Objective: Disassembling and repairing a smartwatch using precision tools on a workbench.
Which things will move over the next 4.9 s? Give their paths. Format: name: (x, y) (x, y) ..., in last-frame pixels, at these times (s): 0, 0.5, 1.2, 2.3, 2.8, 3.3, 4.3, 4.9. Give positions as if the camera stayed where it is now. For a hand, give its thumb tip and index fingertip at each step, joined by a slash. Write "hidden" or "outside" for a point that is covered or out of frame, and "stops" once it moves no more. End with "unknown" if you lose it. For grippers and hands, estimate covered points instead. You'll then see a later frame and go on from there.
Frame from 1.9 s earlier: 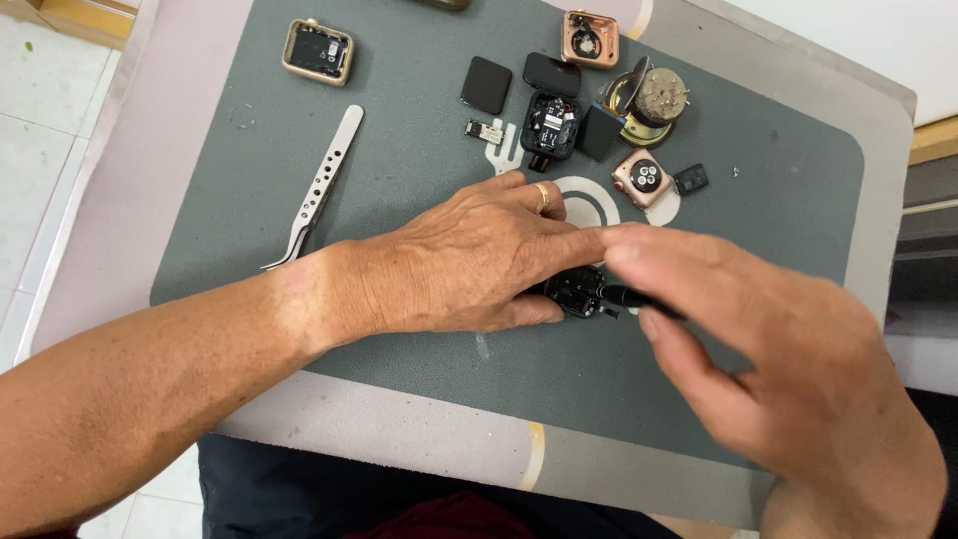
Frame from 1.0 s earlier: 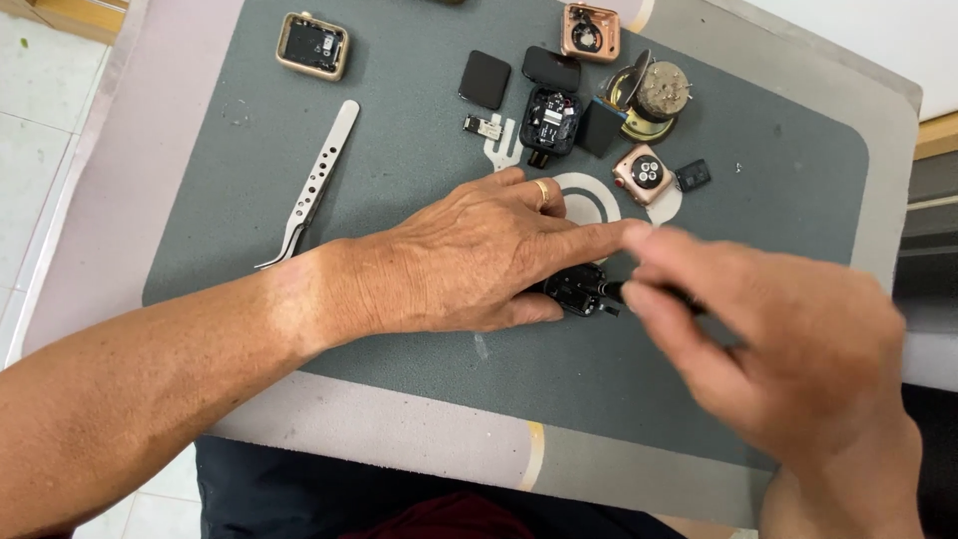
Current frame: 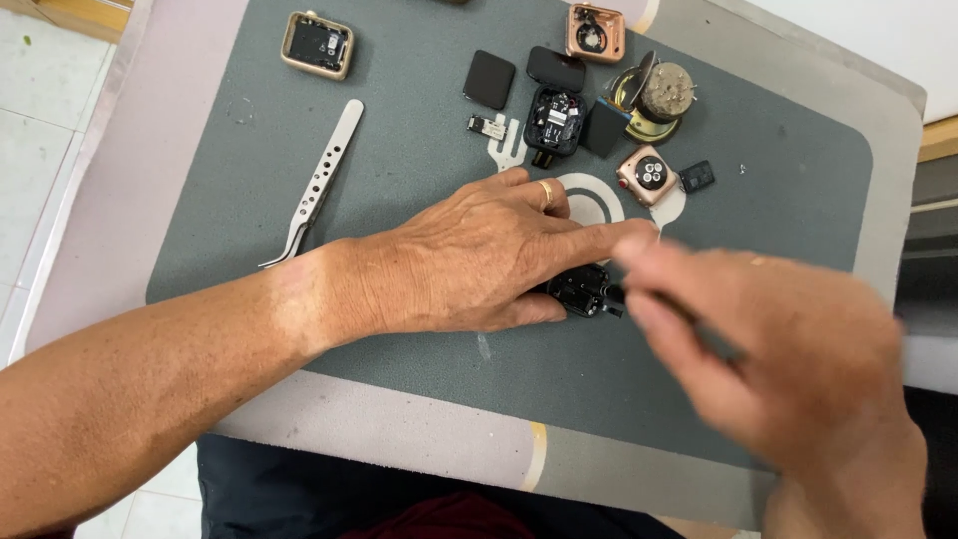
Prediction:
black precision screwdriver: (659, 302) (672, 300) (680, 296) (674, 296) (645, 303) (642, 309) (689, 297) (638, 312)
left hand: (548, 317)/(635, 228) (552, 311)/(641, 225) (552, 309)/(639, 227) (550, 313)/(638, 229) (552, 319)/(637, 236) (554, 318)/(617, 246) (545, 318)/(645, 228) (548, 316)/(637, 230)
right hand: (637, 293)/(624, 251) (659, 281)/(643, 242) (665, 267)/(646, 229) (653, 277)/(649, 225) (659, 307)/(627, 249) (664, 317)/(621, 270) (673, 278)/(669, 220) (646, 317)/(619, 267)

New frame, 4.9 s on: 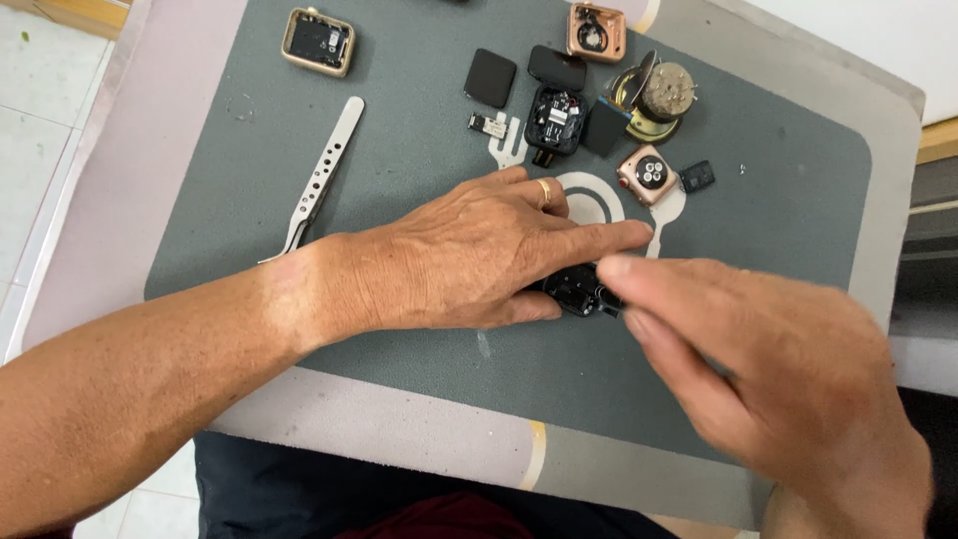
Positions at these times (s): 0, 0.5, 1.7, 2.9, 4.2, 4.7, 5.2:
black precision screwdriver: (636, 308) (683, 291) (674, 297) (678, 292) (661, 300) (649, 299) (679, 296)
left hand: (547, 313)/(635, 227) (545, 316)/(635, 227) (546, 310)/(636, 238) (545, 310)/(644, 237) (550, 311)/(622, 242) (547, 317)/(603, 253) (545, 310)/(640, 237)
right hand: (644, 314)/(618, 264) (662, 267)/(655, 218) (653, 274)/(654, 240) (660, 276)/(655, 220) (652, 296)/(636, 248) (655, 305)/(635, 252) (665, 281)/(660, 227)

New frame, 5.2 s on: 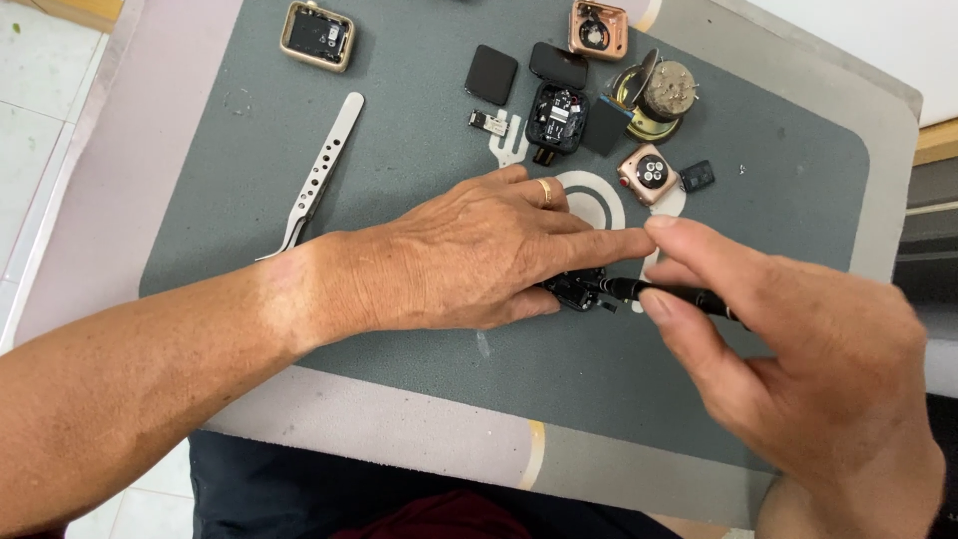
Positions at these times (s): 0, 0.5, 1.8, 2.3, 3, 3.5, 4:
black precision screwdriver: (683, 296) (671, 298) (662, 294) (654, 302) (681, 297) (661, 298) (683, 294)
left hand: (547, 310)/(642, 237) (545, 306)/(643, 233) (546, 311)/(625, 237) (540, 303)/(635, 220) (542, 312)/(645, 217) (542, 314)/(642, 222) (543, 310)/(642, 230)
right hand: (668, 281)/(665, 227) (657, 273)/(645, 229) (658, 302)/(637, 238) (646, 301)/(631, 248) (671, 264)/(658, 226) (662, 300)/(650, 239) (670, 270)/(667, 227)

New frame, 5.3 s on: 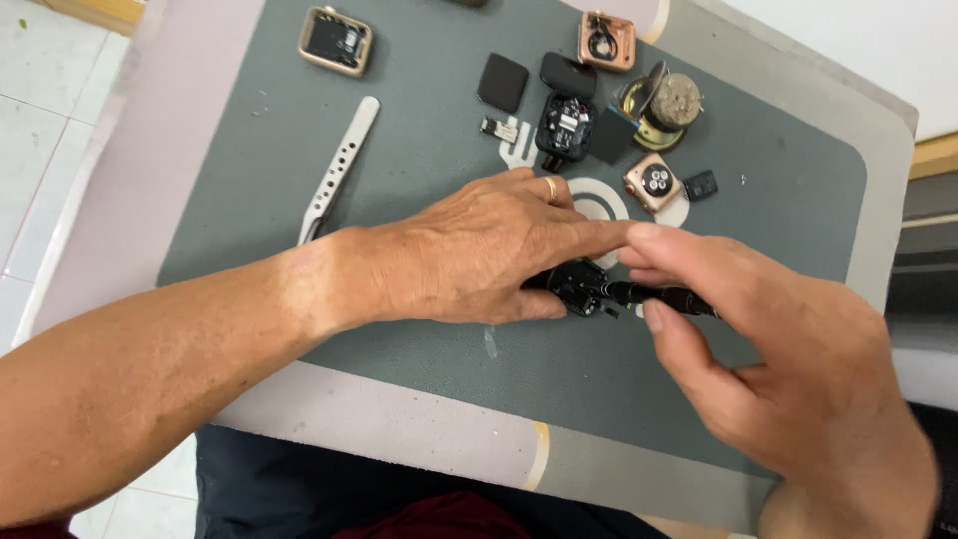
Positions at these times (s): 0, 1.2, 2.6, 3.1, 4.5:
left hand: (553, 311)/(638, 230) (543, 297)/(632, 223) (550, 326)/(661, 225) (544, 326)/(632, 246) (548, 321)/(637, 242)
right hand: (658, 302)/(643, 236) (638, 250)/(632, 212) (650, 275)/(656, 210) (646, 279)/(636, 242) (648, 282)/(644, 236)

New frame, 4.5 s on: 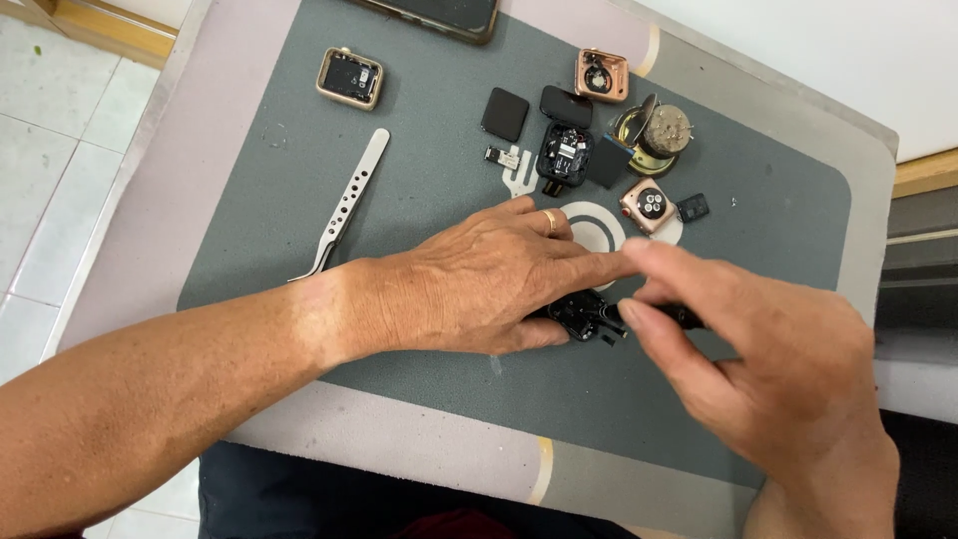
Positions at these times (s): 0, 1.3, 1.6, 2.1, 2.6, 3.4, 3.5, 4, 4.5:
black precision screwdriver: (665, 313) (675, 315) (649, 324) (639, 324) (660, 319) (638, 325) (656, 321) (643, 319) (668, 317)
left hand: (552, 334)/(636, 258) (552, 345)/(639, 262) (545, 341)/(630, 260) (548, 342)/(601, 282) (548, 344)/(617, 270) (548, 339)/(587, 283) (546, 345)/(622, 268) (545, 343)/(603, 277) (542, 337)/(642, 249)
right hand: (647, 296)/(642, 253) (651, 292)/(655, 249) (640, 324)/(620, 279) (637, 333)/(614, 274) (636, 301)/(631, 257) (648, 329)/(612, 278) (633, 312)/(625, 260) (643, 328)/(624, 268) (638, 291)/(647, 248)

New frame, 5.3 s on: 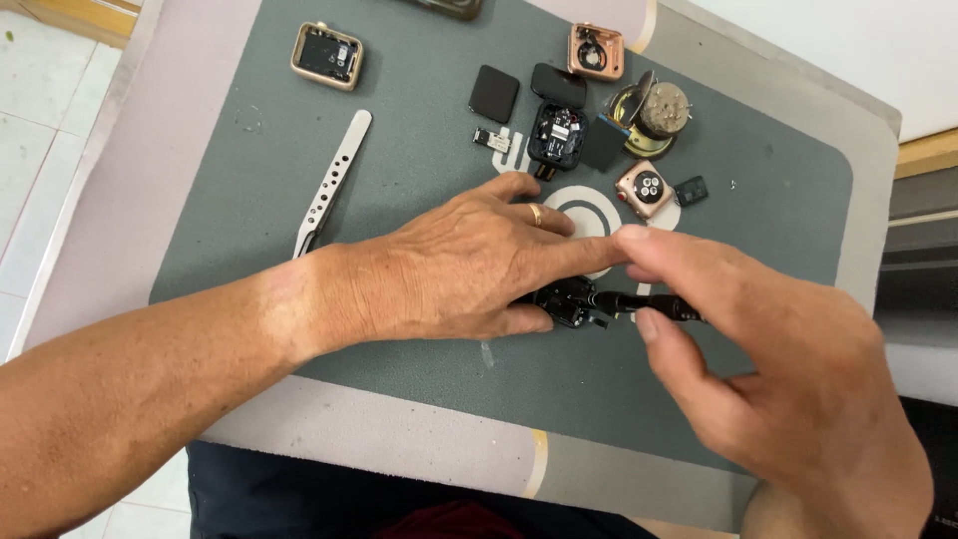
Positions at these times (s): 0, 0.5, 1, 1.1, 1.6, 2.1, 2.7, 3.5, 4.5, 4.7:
black precision screwdriver: (650, 305) (653, 309) (640, 306) (629, 313) (656, 309) (661, 314) (636, 309) (647, 304) (650, 306) (665, 302)
left hand: (538, 323)/(620, 249) (536, 323)/(615, 251) (541, 328)/(600, 265) (539, 330)/(587, 268) (540, 331)/(617, 252) (541, 324)/(617, 252) (539, 331)/(596, 266) (539, 327)/(613, 262) stops
right hand: (649, 307)/(639, 242) (640, 287)/(628, 247) (640, 300)/(623, 250) (641, 315)/(610, 270) (636, 295)/(633, 246) (632, 289)/(654, 305) (638, 312)/(619, 254) (644, 296)/(627, 237) (635, 302)/(627, 241) (631, 268)/(648, 231)

